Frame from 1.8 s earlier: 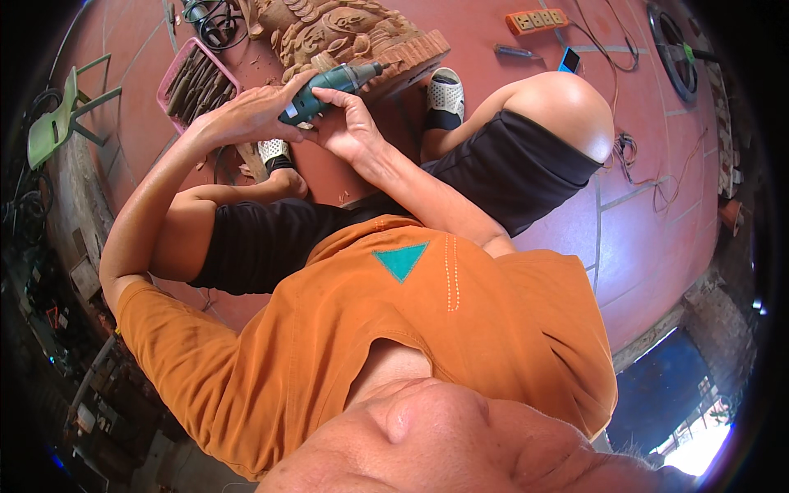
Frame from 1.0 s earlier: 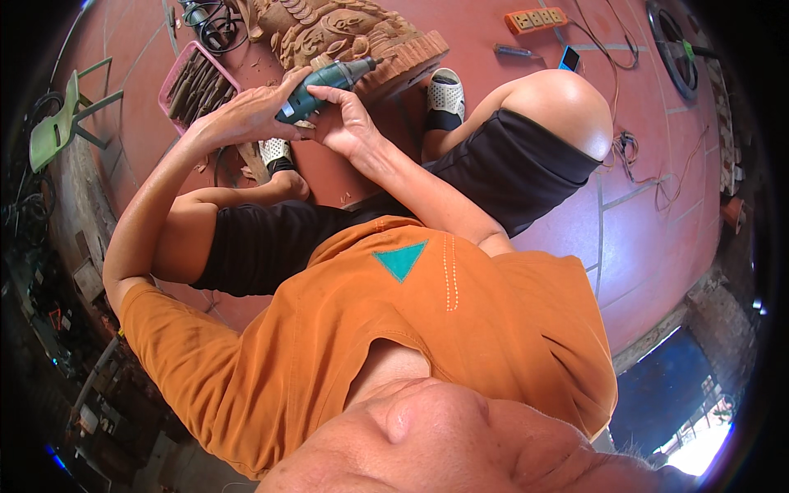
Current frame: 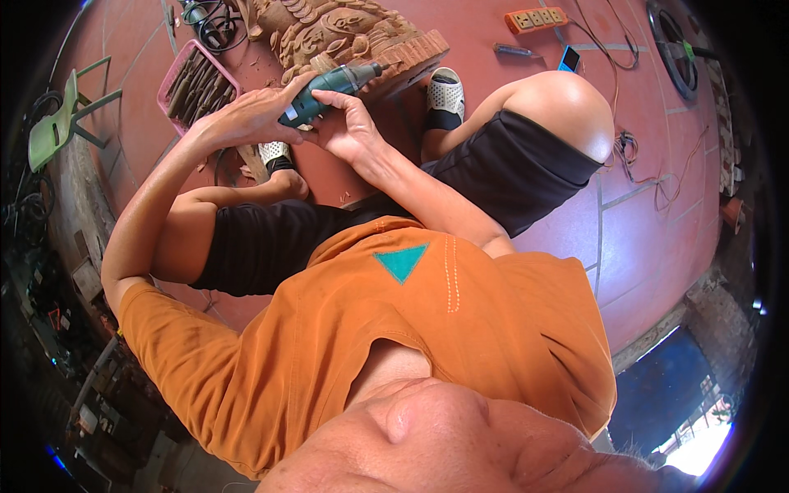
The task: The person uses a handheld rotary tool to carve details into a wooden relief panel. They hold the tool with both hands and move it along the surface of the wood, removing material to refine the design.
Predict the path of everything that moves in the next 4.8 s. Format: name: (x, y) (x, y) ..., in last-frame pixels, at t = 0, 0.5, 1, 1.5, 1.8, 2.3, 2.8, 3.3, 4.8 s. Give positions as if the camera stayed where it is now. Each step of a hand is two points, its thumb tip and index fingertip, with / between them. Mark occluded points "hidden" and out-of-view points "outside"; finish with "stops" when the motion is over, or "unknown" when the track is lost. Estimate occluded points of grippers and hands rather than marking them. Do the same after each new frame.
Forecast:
teal handheld rotary tool: (327, 90) (327, 91) (322, 85) (327, 90) (333, 93) (329, 91) (325, 84) (326, 85) (348, 101)
left hand: (296, 139)/(315, 72) (295, 139)/(314, 73) (297, 135)/(310, 69) (296, 138)/(314, 72) (297, 140)/(320, 73) (299, 140)/(316, 76) (305, 136)/(310, 70) (309, 139)/(315, 68) (316, 149)/(336, 81)
right hand: (315, 95)/(311, 84) (316, 95)/(312, 84) (310, 92)/(306, 81) (316, 95)/(312, 84) (322, 98)/(317, 86) (319, 96)/(314, 85) (314, 90)/(309, 80) (312, 93)/(308, 85) (334, 102)/(330, 98)

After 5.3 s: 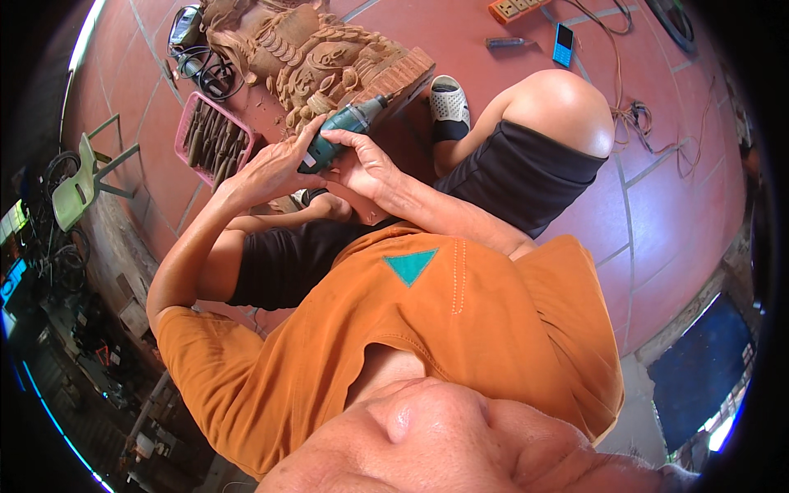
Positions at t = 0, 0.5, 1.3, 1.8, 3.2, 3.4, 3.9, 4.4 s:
left hand: (316, 182)/(322, 114) (321, 183)/(319, 118) (320, 181)/(309, 116) (314, 181)/(305, 112) (308, 189)/(312, 121) stops
right hand: (327, 134)/(322, 131) (324, 136)/(320, 130) (315, 133)/(313, 126) (311, 133)/(308, 126) (317, 142)/(312, 136) stops

